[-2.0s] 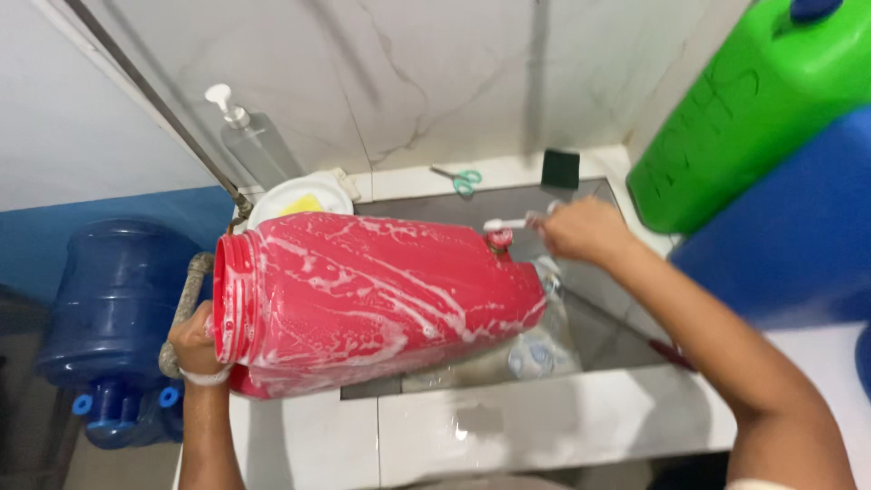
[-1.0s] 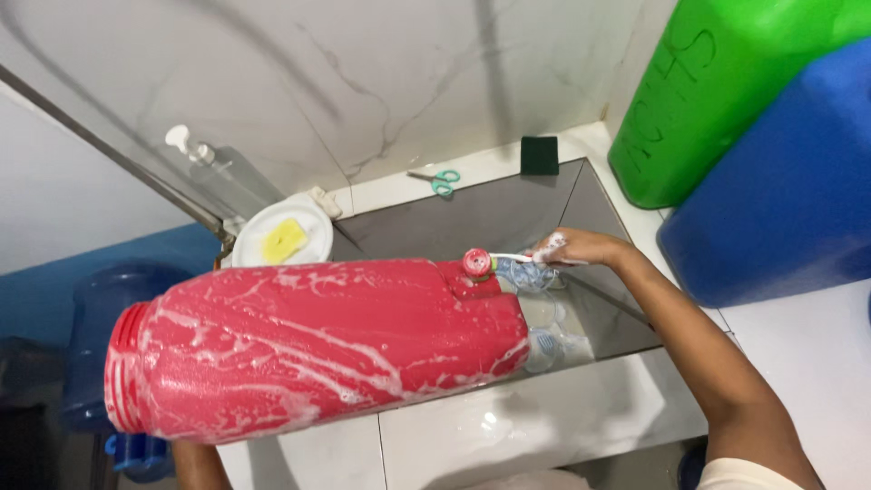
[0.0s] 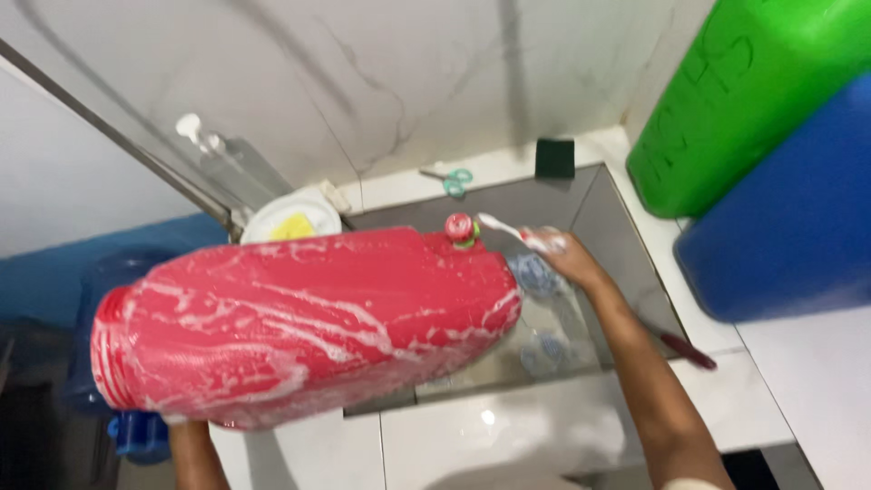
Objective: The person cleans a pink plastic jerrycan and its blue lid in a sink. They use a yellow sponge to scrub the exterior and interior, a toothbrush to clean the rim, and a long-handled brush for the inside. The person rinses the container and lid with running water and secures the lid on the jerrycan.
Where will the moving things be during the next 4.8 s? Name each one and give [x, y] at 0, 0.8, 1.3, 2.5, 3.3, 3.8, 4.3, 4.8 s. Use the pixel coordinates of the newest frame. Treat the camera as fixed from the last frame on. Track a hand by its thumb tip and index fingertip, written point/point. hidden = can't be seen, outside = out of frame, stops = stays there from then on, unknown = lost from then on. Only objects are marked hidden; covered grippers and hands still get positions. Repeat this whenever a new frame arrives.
pink plastic jerrycan: [310, 324] [330, 310] [354, 324] [380, 321] [374, 319] [370, 320] [368, 318] [364, 312]
red and white toothbrush: [519, 233] [473, 151] stops
dark green scouring pad: [554, 158] [554, 158] [550, 149] hidden hidden [507, 205] [495, 182] [502, 232]
left hand: [198, 345]/[193, 339] [206, 370]/[198, 361] [252, 401]/[243, 390] [285, 397]/[277, 375] [282, 390]/[277, 371] [281, 394]/[276, 377] [285, 389]/[279, 373] [291, 381]/[281, 358]
right hand: [523, 244]/[517, 235] [491, 155]/[491, 153] [545, 176]/[548, 151] [474, 202]/[452, 217] [479, 228]/[459, 243] [507, 188]/[485, 204] [516, 186]/[493, 197] [507, 228]/[491, 247]

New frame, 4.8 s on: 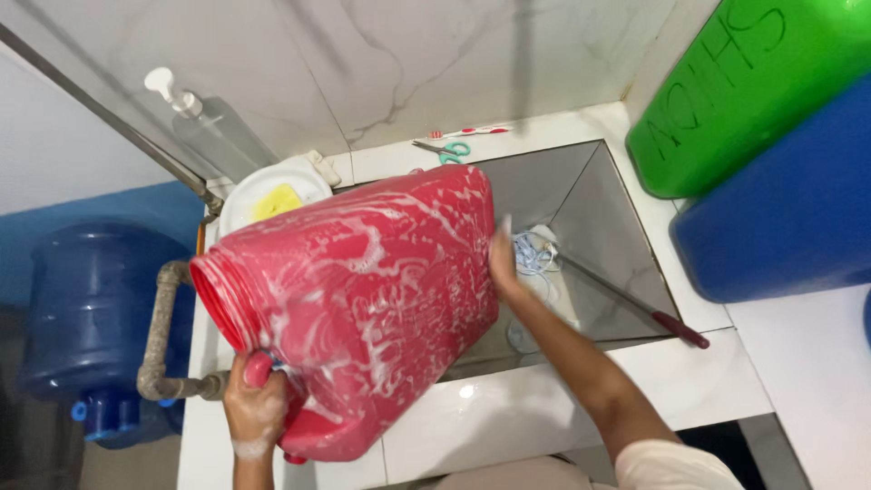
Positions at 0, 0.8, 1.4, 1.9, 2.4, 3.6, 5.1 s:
pink plastic jerrycan: [357, 302] [345, 318] [362, 313] [429, 293] [458, 290] [455, 274] [454, 271]
dark green scouring pad: [499, 229] [477, 190] [524, 156] [558, 132] [517, 148] stops
left hand: [274, 372]/[265, 346] [259, 391]/[247, 370] [254, 377]/[245, 364] [366, 324]/[361, 291] [442, 283]/[436, 249] [439, 264]/[430, 245] [443, 227]/[428, 212]
right hand: [503, 225]/[483, 243] [489, 191]/[466, 202] [498, 214]/[483, 220] [554, 120]/[574, 130] [487, 204]/[469, 187] [519, 201]/[512, 182] [418, 173]/[413, 184]

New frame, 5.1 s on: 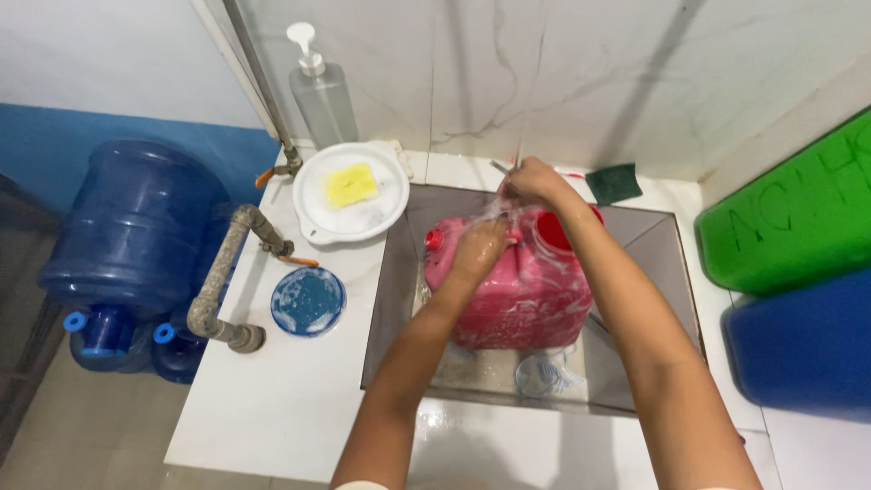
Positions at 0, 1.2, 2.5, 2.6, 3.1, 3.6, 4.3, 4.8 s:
pink plastic jerrycan: [514, 286] [500, 308] [490, 300] [495, 298] [524, 273] [539, 294] [502, 284] [476, 297]
left hand: [516, 240]/[504, 221] [477, 285]/[466, 273] [468, 280]/[459, 273] [473, 285]/[469, 271] [519, 241]/[515, 218] [542, 272]/[562, 249] [481, 249]/[471, 232] [434, 271]/[425, 279]

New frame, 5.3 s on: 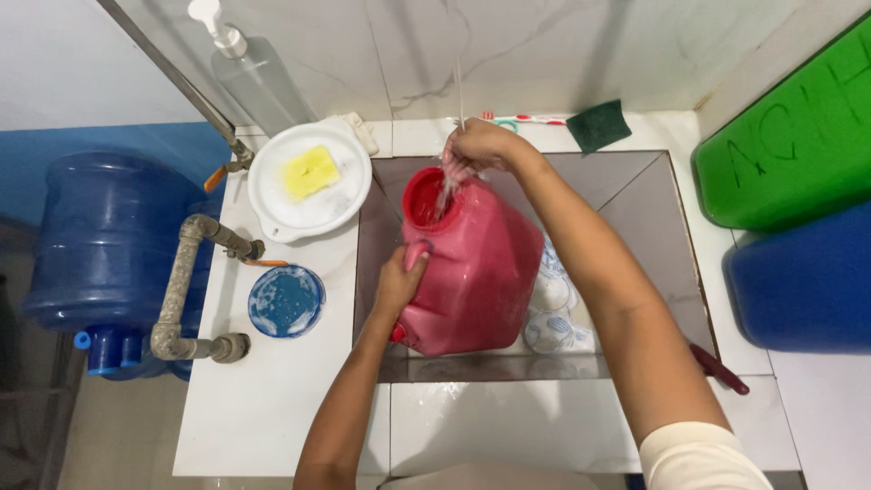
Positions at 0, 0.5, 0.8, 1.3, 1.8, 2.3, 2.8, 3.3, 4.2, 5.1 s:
pink plastic jerrycan: [467, 268] [486, 252] [492, 239] [476, 265] [474, 262] [477, 248] [520, 256] [533, 245] [523, 245] [471, 261]
red and white toothbrush: [524, 120] [524, 120] [524, 120] [524, 120] [507, 115] [509, 92] [566, 248] [576, 240] [563, 232] [525, 120]
left hand: [425, 254]/[416, 247] [466, 238]/[454, 219] [492, 203]/[477, 180] [452, 239]/[439, 231] [450, 245]/[437, 240] [452, 230]/[437, 229] [538, 244]/[521, 234] [549, 238]/[535, 225] [544, 233]/[527, 227] [462, 235]/[458, 226]
right hand: [457, 145]/[450, 156] [461, 158]/[454, 170] [456, 145]/[451, 159] [461, 153]/[462, 161] [520, 115]/[516, 114] [541, 118]/[538, 107] [597, 290]/[577, 250] [593, 275]/[587, 233] [587, 286]/[574, 242] [468, 167]/[462, 179]

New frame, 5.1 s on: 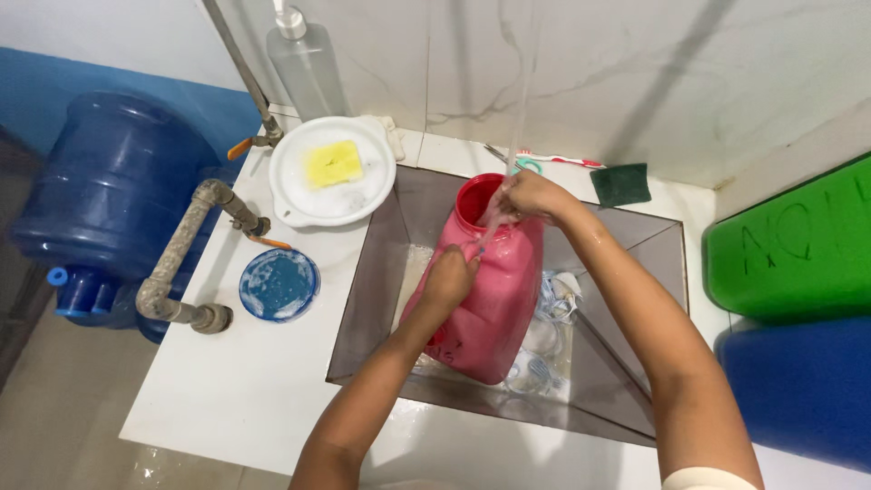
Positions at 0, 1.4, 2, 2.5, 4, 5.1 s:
pink plastic jerrycan: [480, 286] [491, 298] [465, 199] [436, 244] [589, 296] [507, 298]
left hand: [477, 259]/[475, 249] [487, 258]/[485, 271] [374, 300]/[399, 297] [302, 340]/[340, 335] [585, 304]/[582, 216] [492, 284]/[484, 257]
right hand: [501, 194]/[492, 205] [490, 261]/[484, 222] [493, 30]/outside [503, 65]/[532, 54] [622, 289]/[627, 267] [510, 258]/[508, 235]

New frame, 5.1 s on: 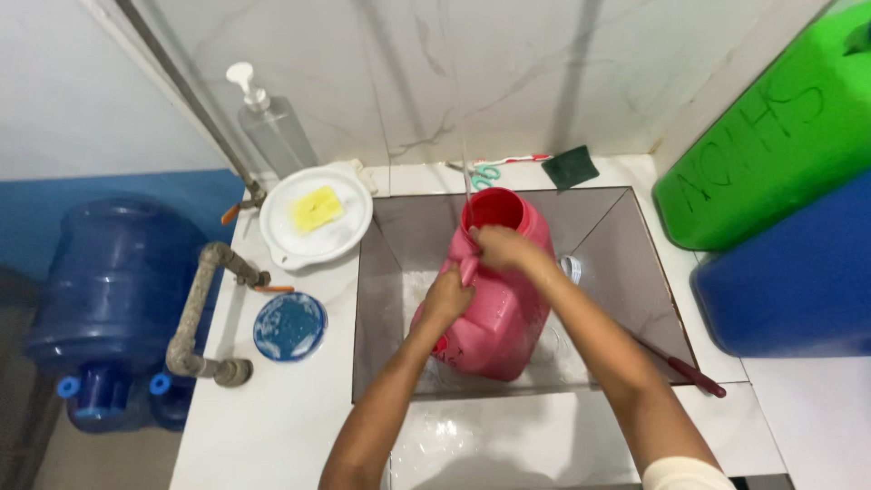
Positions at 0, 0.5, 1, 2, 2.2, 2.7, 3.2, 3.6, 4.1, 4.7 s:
pink plastic jerrycan: [487, 290] [468, 288] [498, 266] [459, 289] [471, 281] [477, 276] [468, 291] [418, 248] [399, 260] [346, 236]
left hand: [470, 281]/[456, 260] [436, 279]/[425, 270] [482, 234]/[476, 220] [415, 271]/[408, 285] [436, 259]/[424, 253] [466, 236]/[457, 237] [401, 300]/[413, 305] [351, 358]/[381, 347] [285, 387]/[301, 368] [227, 384]/[254, 365]
right hand: [479, 255]/[472, 235] [459, 188]/[457, 196] [460, 176]/[455, 187] [458, 173]/[463, 179] [458, 172]/[454, 184] [463, 224]/[466, 209] [452, 239]/[439, 199] [390, 88]/[391, 36] [407, 84]/[430, 71] [401, 80]/[424, 64]

